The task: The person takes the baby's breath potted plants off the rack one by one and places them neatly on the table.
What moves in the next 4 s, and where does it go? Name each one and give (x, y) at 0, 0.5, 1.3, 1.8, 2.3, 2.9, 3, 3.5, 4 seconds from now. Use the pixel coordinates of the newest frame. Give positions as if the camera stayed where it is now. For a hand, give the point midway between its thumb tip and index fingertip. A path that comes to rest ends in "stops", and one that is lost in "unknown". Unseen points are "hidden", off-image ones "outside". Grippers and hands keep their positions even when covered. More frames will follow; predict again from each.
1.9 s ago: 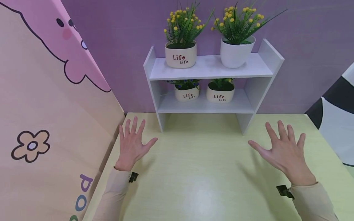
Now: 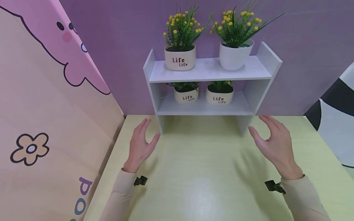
right hand: (258, 122) (260, 120) (260, 112) (255, 112) (252, 112) (249, 108) (248, 107) (244, 104) (241, 101)

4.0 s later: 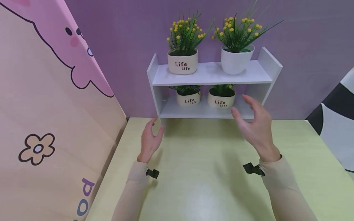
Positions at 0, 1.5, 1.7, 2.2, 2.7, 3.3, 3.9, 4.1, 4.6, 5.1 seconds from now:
left hand: (167, 122) (168, 117) (169, 117) (169, 115) (169, 112) (169, 111) stops
right hand: (242, 104) (231, 96) (230, 95) (225, 94) (223, 93) (222, 90) (219, 86) (219, 86) (215, 81) (212, 75)

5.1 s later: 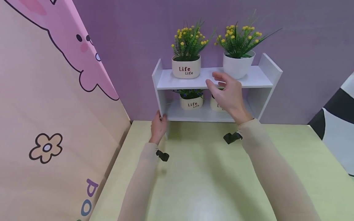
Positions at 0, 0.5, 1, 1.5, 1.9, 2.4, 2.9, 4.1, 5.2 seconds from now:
right hand: (215, 79) (212, 75) (208, 74) (205, 70) (203, 67) (201, 66) (199, 63) (198, 64) (197, 66)

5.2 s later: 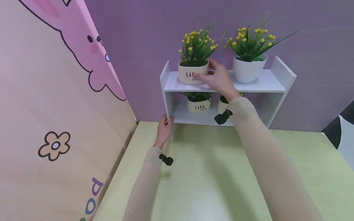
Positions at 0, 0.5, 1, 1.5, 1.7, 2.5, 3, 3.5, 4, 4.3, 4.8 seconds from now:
yellow baby's breath in cream oval "Life" pot: (193, 68) (193, 68) (193, 70) (193, 71) (192, 71) (189, 81) (187, 86) (185, 93) (184, 99) (184, 102) (183, 108)
right hand: (205, 69) (207, 68) (208, 69) (207, 70) (207, 70) (202, 80) (201, 85) (198, 92) (197, 99) (197, 102) (197, 110)

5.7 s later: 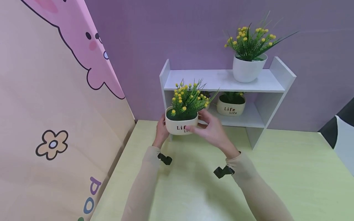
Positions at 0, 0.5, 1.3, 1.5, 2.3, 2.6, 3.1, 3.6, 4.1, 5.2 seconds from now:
yellow baby's breath in cream oval "Life" pot: (182, 118) (184, 124) (185, 132) (186, 134) (185, 139) (184, 141) (183, 144) (183, 148) (183, 150) (183, 152)
right hand: (194, 119) (195, 124) (197, 133) (197, 134) (196, 139) (196, 141) (195, 144) (194, 147) (194, 148) (194, 150)

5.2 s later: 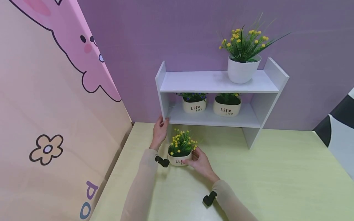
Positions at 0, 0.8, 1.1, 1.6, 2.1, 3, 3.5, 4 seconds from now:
right hand: (191, 151) (191, 152) (191, 153) (195, 152) (199, 149) (207, 143) (211, 140) (217, 134)

